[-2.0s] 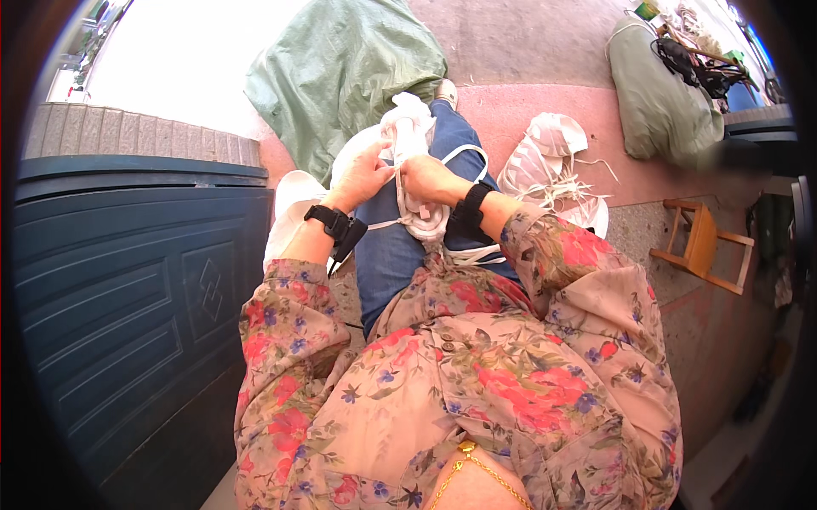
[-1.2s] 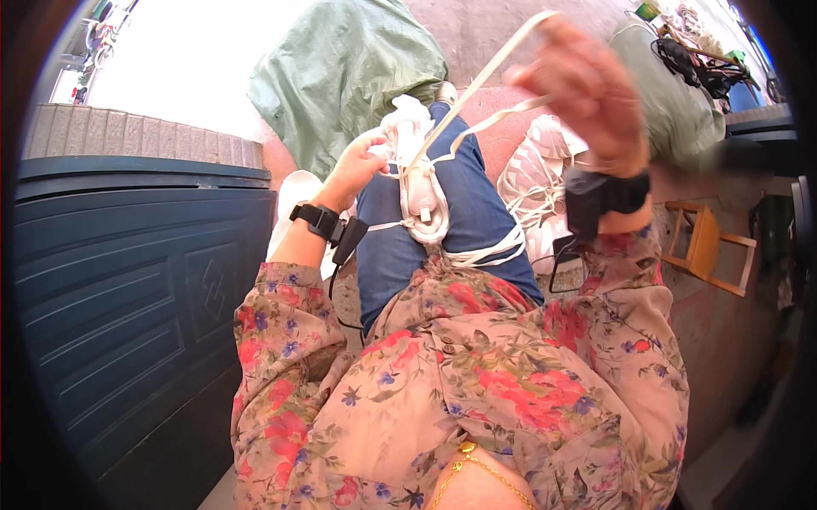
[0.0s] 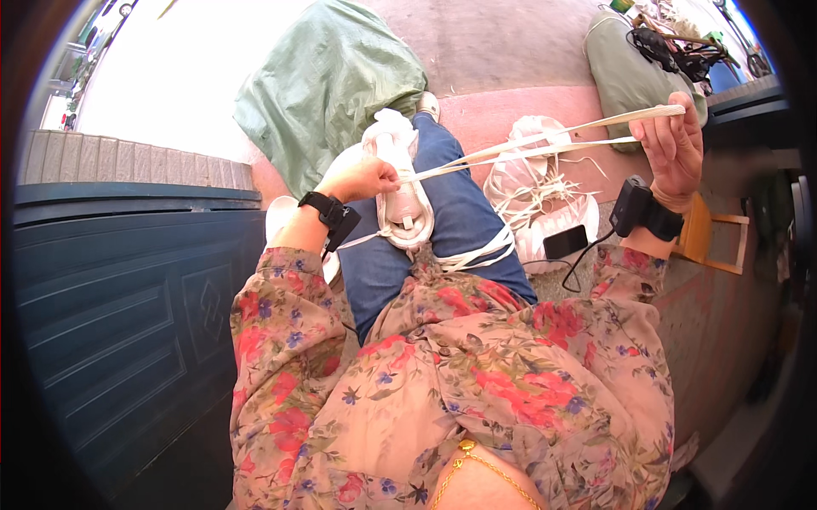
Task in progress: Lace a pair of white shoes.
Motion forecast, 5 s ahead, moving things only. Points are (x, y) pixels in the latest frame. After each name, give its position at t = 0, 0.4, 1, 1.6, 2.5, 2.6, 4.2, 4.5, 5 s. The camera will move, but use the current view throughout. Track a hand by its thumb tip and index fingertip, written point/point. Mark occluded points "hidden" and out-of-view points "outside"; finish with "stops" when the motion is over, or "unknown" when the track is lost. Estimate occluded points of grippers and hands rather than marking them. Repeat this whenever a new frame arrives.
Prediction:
white shoelace: (523, 144) (379, 177) (405, 184) (406, 180) (405, 182) (405, 183) (396, 160) (372, 157) (356, 158)
left hand: (396, 187)/(392, 188) (190, 110)/(201, 124) (381, 188)/(380, 187) (392, 192)/(391, 194) (403, 190)/(399, 195) (404, 190)/(400, 196) (317, 53)/(328, 58) (213, 59)/(224, 58) (209, 88)/(215, 83)
right hand: (680, 118)/(670, 104) (508, 123)/(499, 112) (424, 206)/(431, 206) (425, 201)/(432, 201) (432, 195)/(421, 173) (431, 196)/(421, 174) (442, 141)/(444, 153) (420, 182)/(417, 183) (412, 184)/(410, 183)

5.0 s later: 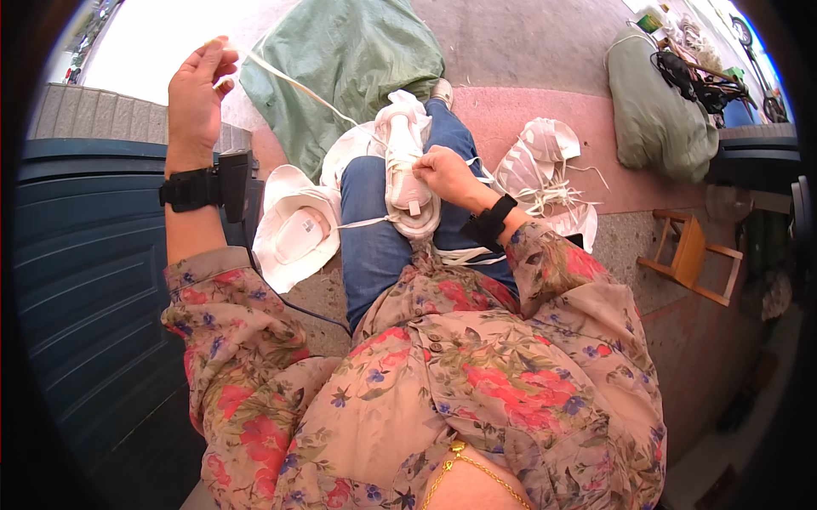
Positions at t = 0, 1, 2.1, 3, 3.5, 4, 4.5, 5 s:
white shoelace: (370, 138) (394, 167) (418, 164) (413, 166) (400, 170) (406, 168) stops
left hand: (225, 47)/(232, 43) (373, 171)/(366, 144) (402, 167)/(411, 156) (400, 167)/(398, 156) (390, 177)/(383, 177) (393, 178)/(386, 176) (348, 162)/(349, 177) (308, 186)/(304, 173)
right hand: (421, 170)/(419, 169) (407, 176)/(405, 167) (433, 173)/(432, 165) (437, 160)/(435, 155) (422, 173)/(407, 159) (425, 172)/(411, 160) (480, 123)/(469, 118) (509, 196)/(503, 192)

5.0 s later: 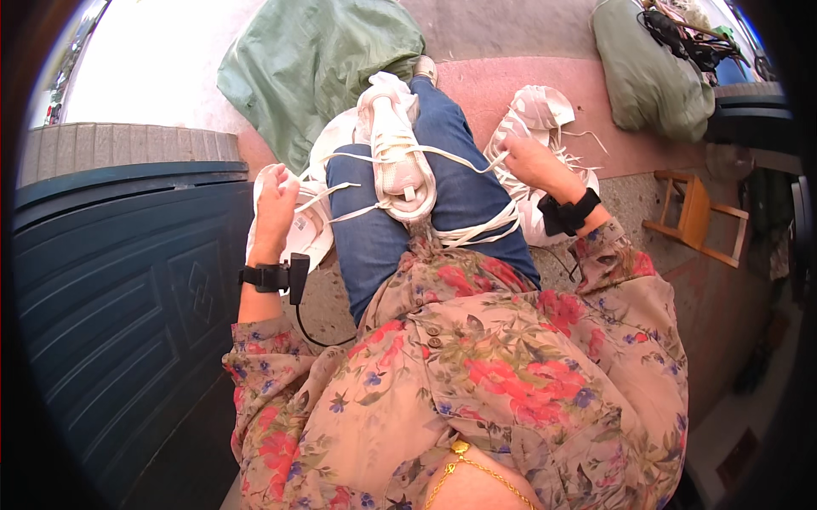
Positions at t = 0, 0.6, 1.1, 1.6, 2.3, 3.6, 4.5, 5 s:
left hand: (294, 183)/(289, 170) (349, 190)/(346, 181) (167, 138)/(173, 130) (363, 177)/(360, 172) (368, 168)/(368, 171) (374, 170)/(373, 160) (367, 159)/(364, 159) (371, 161)/(368, 161)
right hand: (505, 169)/(498, 165) (451, 144)/(440, 131) (628, 53)/(619, 36) (438, 159)/(438, 159) (435, 152)/(431, 154) (430, 156)/(425, 151) (428, 122)/(431, 132) (388, 169)/(389, 170)

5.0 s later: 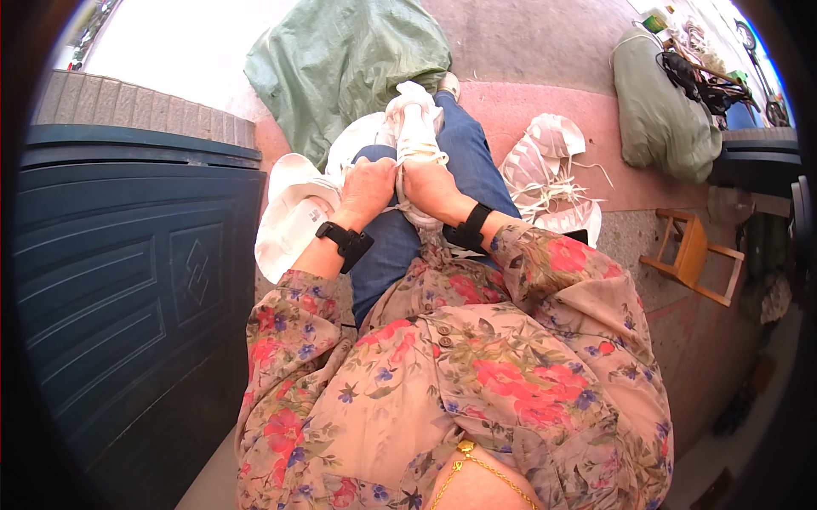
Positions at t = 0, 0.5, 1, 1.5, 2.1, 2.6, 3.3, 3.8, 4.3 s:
white shoelace: (411, 158) (412, 158) (426, 136) (426, 155) stops
left hand: (392, 166)/(388, 167) (377, 159)/(375, 156) (404, 165)/(403, 172) (320, 109)/(335, 108) (380, 185)/(381, 184) (387, 177)/(386, 178) (403, 183)/(391, 185) (405, 188)/(406, 184) (432, 183)/(435, 181)
right hand: (407, 177)/(407, 178) (419, 158)/(423, 169) (508, 69)/(474, 83) (567, 53)/(551, 55) (484, 144)/(479, 138) (593, 107)/(581, 92) (466, 175)/(461, 176) (447, 176)/(446, 173) (449, 176)/(450, 165)

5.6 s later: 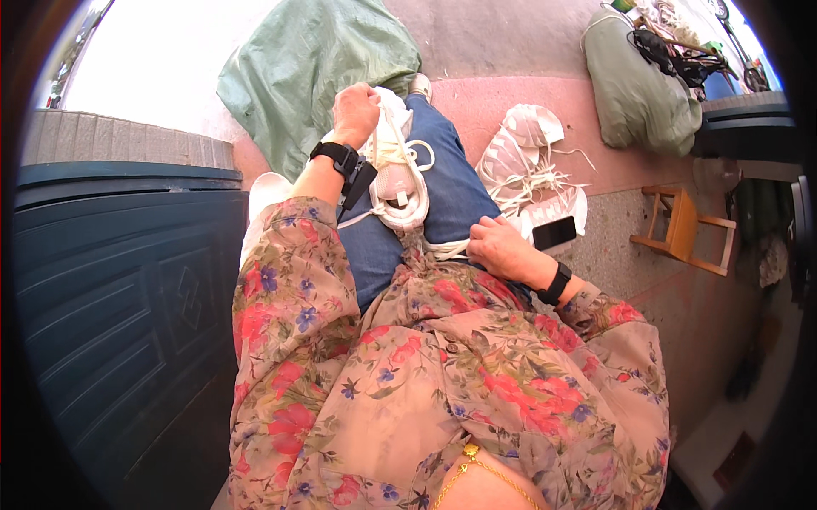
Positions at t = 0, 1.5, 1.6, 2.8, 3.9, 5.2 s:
white shoe upper: (397, 175) (384, 149) (384, 149) hidden hidden hidden
white shoe upper: (266, 198) (322, 143) (325, 141) (394, 150) (380, 158) (398, 159)
white shoelace: hidden hidden hidden hidden (459, 186) (448, 140)
left hand: (381, 98)/(378, 100) (239, 176)/(244, 170) (244, 195)/(252, 187) (354, 214)/(346, 195) (380, 223)/(384, 211) (290, 287)/(235, 276)
right hand: (476, 257)/(481, 254) (304, 206)/(319, 192) (311, 181)/(331, 183) (441, 136)/(413, 139) (426, 186)/(417, 194) (396, 159)/(387, 137)

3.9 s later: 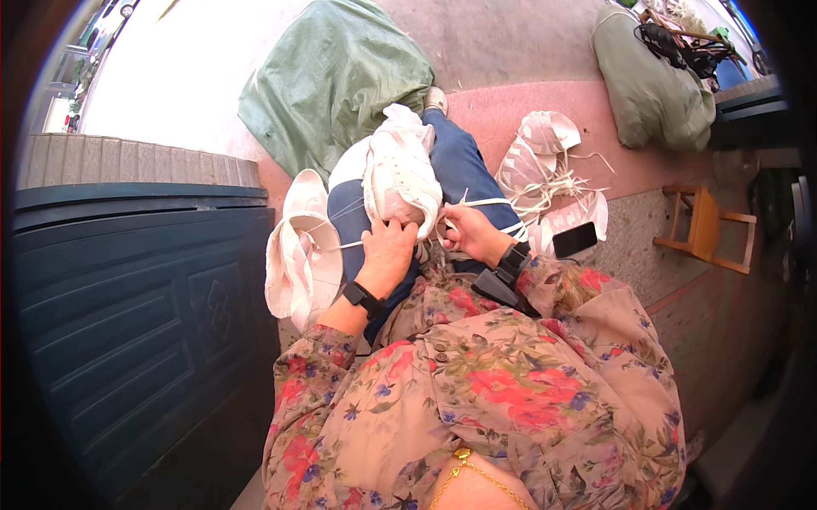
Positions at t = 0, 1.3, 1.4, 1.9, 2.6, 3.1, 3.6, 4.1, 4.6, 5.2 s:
white shoe upper: (402, 178) (418, 179) (420, 177) (418, 178) (416, 186) (416, 186) (409, 171) (411, 174) (411, 190) (413, 187)
white shoe upper: (301, 251) (301, 251) (301, 251) (303, 182) (299, 209) (288, 206) stops
white shoelace: (479, 203) (464, 159) (460, 158) (446, 152) (452, 138) (560, 94) (451, 184) (444, 187) (422, 164) (412, 161)
left hand: (404, 241)/(408, 229) (319, 302)/(267, 293) (323, 300)/(269, 289) (250, 164)/(252, 152) (261, 199)/(255, 197) (381, 229)/(382, 225) (432, 218)/(429, 212) (429, 227)/(428, 220) (392, 179)/(391, 175) (404, 166)/(398, 165)
right hand: (447, 203)/(438, 212) (416, 180)/(406, 159) (409, 189)/(398, 166) (411, 126)/(422, 133) (464, 99)/(459, 101) (555, 47)/(539, 36) (473, 189)/(468, 194) (457, 195)/(463, 197) (430, 164)/(430, 166) (422, 160)/(424, 161)

